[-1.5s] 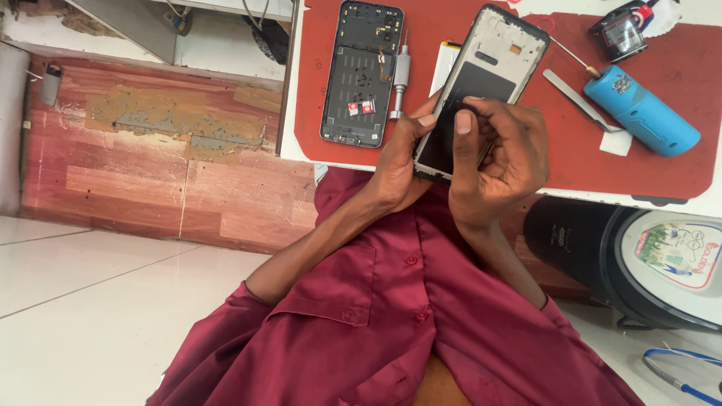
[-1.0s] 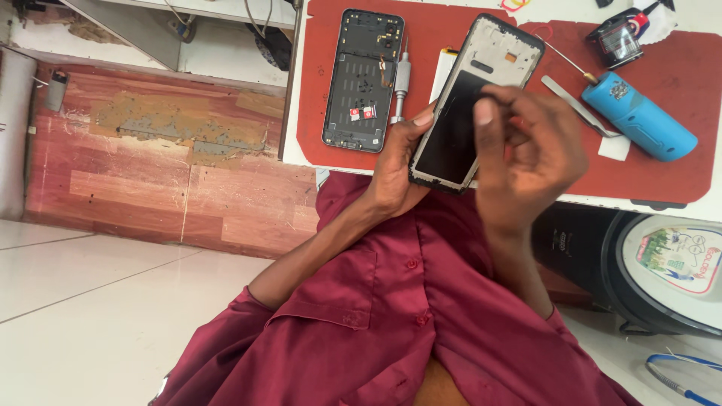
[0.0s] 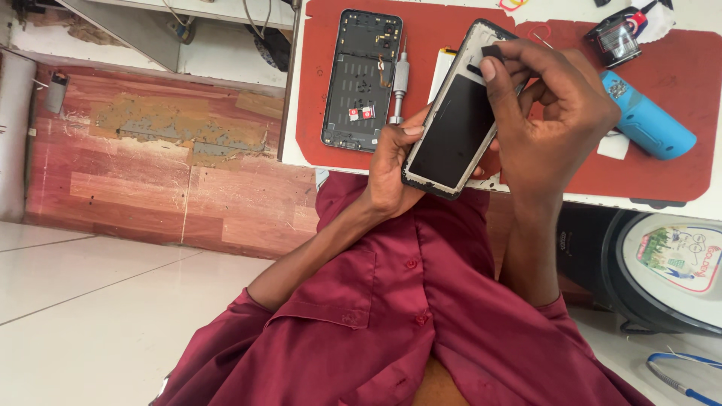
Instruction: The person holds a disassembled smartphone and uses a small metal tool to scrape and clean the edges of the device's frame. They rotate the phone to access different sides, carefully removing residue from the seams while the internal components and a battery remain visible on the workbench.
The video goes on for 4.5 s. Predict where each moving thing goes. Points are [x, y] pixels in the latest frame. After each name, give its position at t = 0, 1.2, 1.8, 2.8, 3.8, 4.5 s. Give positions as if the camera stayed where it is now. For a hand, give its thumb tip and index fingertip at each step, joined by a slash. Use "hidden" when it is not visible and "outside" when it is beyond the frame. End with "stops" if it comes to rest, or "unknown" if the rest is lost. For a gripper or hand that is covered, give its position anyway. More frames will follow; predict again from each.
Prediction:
small black metal scraper blade: [491, 52] [503, 43] [501, 32] [498, 41] [440, 105] [415, 158]
left hand: [414, 126]/[464, 99] [429, 121]/[471, 99] [431, 122]/[474, 99] [435, 114]/[482, 102] [420, 111]/[456, 99] [409, 100]/[458, 106]
right hand: [486, 58]/[508, 42] [500, 53]/[515, 41] [499, 45]/[515, 24] [496, 46]/[512, 33] [444, 108]/[456, 94] [422, 161]/[427, 146]

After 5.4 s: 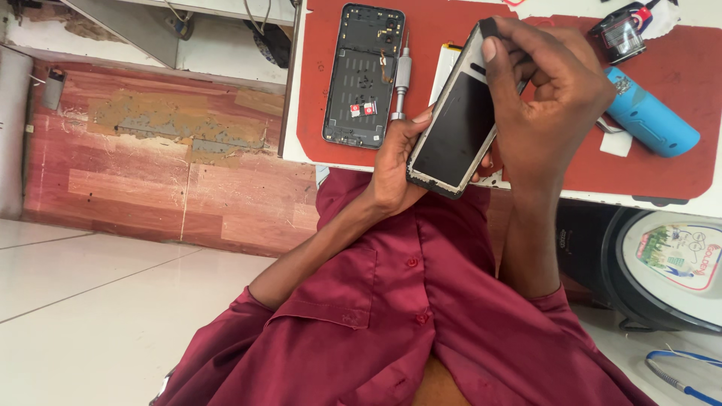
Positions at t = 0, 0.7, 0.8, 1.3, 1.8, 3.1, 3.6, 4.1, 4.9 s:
small black metal scraper blade: [489, 28] [486, 27] [485, 27] [481, 28] [475, 31] [450, 82] [433, 114] stops
left hand: [417, 116]/[463, 111] [420, 109]/[467, 106] [423, 108]/[475, 114] [423, 105]/[475, 117] [426, 102]/[472, 116] [419, 101]/[468, 116] [407, 95]/[466, 123] [403, 93]/[453, 107] [408, 103]/[448, 116]
right hand: [491, 45]/[502, 19] [492, 41]/[499, 19] [490, 42]/[498, 23] [482, 35]/[497, 18] [481, 45]/[486, 30] [453, 88]/[462, 76] [437, 122]/[439, 104] [436, 134]/[439, 115] [433, 130]/[441, 111]

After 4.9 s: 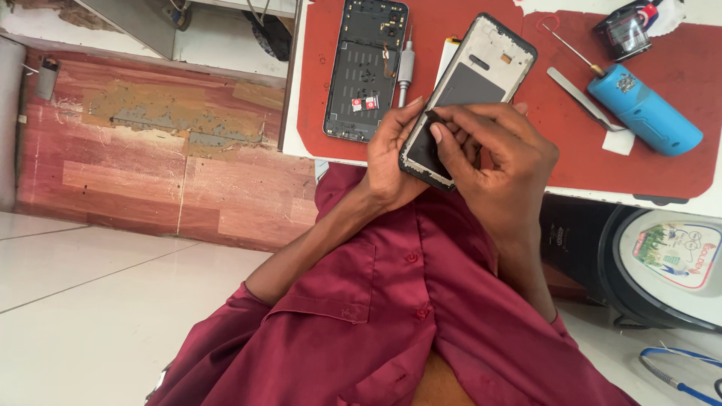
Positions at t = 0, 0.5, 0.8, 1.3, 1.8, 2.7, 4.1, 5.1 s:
silver and black smartphone frame: [467, 101] [466, 100] [464, 100] [466, 99] [465, 98] [464, 98] [466, 98] [456, 87]
small black metal scraper blade: [432, 117] [429, 118] [423, 127] [432, 124] [430, 117] [422, 132] [418, 144] [403, 161]
left hand: [409, 101]/[450, 115] [410, 101]/[444, 111] [410, 101]/[447, 102] [411, 104]/[447, 104] [411, 101]/[452, 111] [411, 103]/[445, 102] [410, 106]/[449, 98] [409, 86]/[461, 98]
right hand: [435, 129]/[443, 110] [432, 131]/[440, 113] [427, 136]/[430, 118] [435, 133]/[442, 113] [433, 129]/[443, 110] [429, 138]/[432, 121] [425, 152]/[426, 134] [413, 168]/[413, 150]

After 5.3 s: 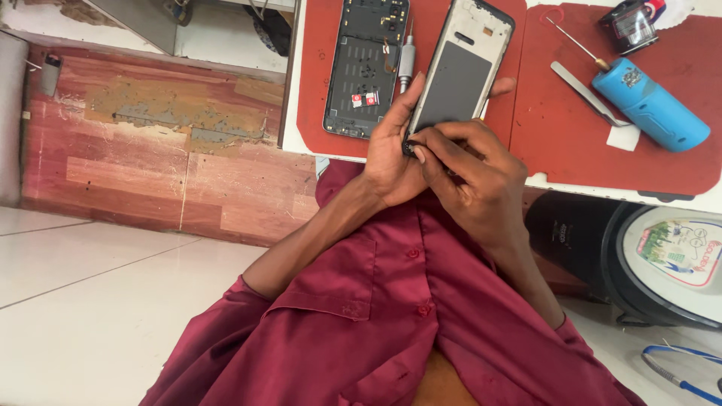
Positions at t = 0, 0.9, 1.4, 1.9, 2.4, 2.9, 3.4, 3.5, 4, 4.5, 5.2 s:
small black metal scraper blade: [412, 145] [424, 114] [412, 140] [422, 125] [413, 130] [420, 121] [416, 125] [411, 129] [415, 131] [410, 139] [400, 148]
left hand: [412, 80]/[474, 68] [408, 85]/[464, 107] [410, 77]/[473, 78] [411, 76]/[477, 73] [408, 77]/[474, 74] [410, 80]/[465, 86] [409, 82]/[464, 83] [406, 81]/[471, 77] [407, 85]/[460, 88] [407, 78]/[462, 82] [403, 78]/[464, 73]
right hand: [417, 152]/[422, 132] [427, 124]/[434, 107] [418, 151]/[417, 135] [426, 133]/[432, 117] [415, 139]/[419, 121] [424, 130]/[430, 113] [420, 133]/[426, 116] [413, 138]/[419, 121] [418, 139]/[422, 121] [413, 146]/[417, 129] [409, 160]/[407, 140]

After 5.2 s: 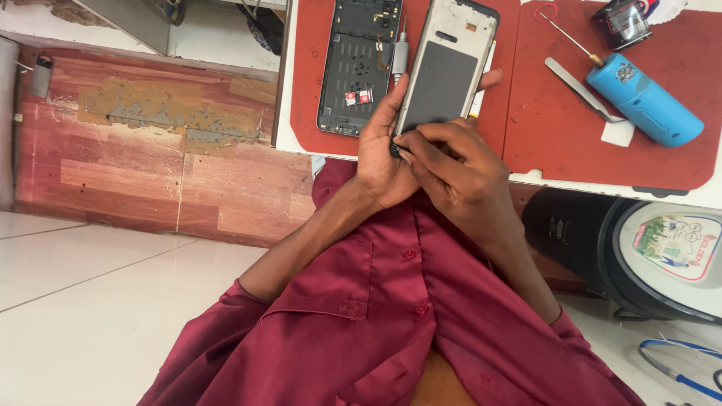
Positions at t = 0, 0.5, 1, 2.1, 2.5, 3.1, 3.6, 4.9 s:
silver and black smartphone frame: [444, 79] [444, 78] [444, 77] [449, 80] [452, 82] [455, 92] [473, 144] [501, 112]
small black metal scraper blade: [398, 148] [398, 156] [396, 148] [400, 155] [440, 139] hidden hidden [657, 81]
left hand: [401, 78]/[462, 72] [397, 80]/[460, 75] [396, 78]/[459, 74] [403, 77]/[466, 71] [407, 80]/[473, 74] [413, 75]/[479, 70] [414, 99]/[482, 101] [486, 171]/[456, 82]
right hand: [407, 160]/[405, 140] [414, 165]/[404, 147] [405, 157]/[405, 138] [413, 164]/[403, 146] [450, 144]/[451, 126] [667, 98]/[651, 92] [575, 108]/[583, 99] [656, 95]/[654, 92]

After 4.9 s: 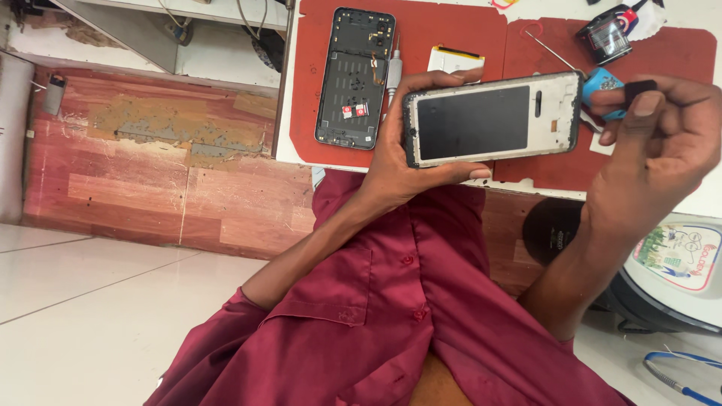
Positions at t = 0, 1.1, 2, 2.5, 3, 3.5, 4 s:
silver and black smartphone frame: [492, 120] [495, 131] [486, 133] [481, 138] [484, 141] stops
small black metal scraper blade: [640, 89] [466, 101] [416, 111] [424, 118] [423, 117] [429, 110] [435, 108]
left hand: [480, 176]/[449, 92] [478, 173]/[456, 93] [466, 165]/[445, 102] [470, 167]/[446, 111] stops
right hand: [639, 102]/[638, 99] [470, 113]/[487, 96] [420, 120]/[427, 98] [429, 123]/[433, 104] [430, 124]/[435, 107] [435, 118]/[445, 100] [439, 115]/[451, 99]

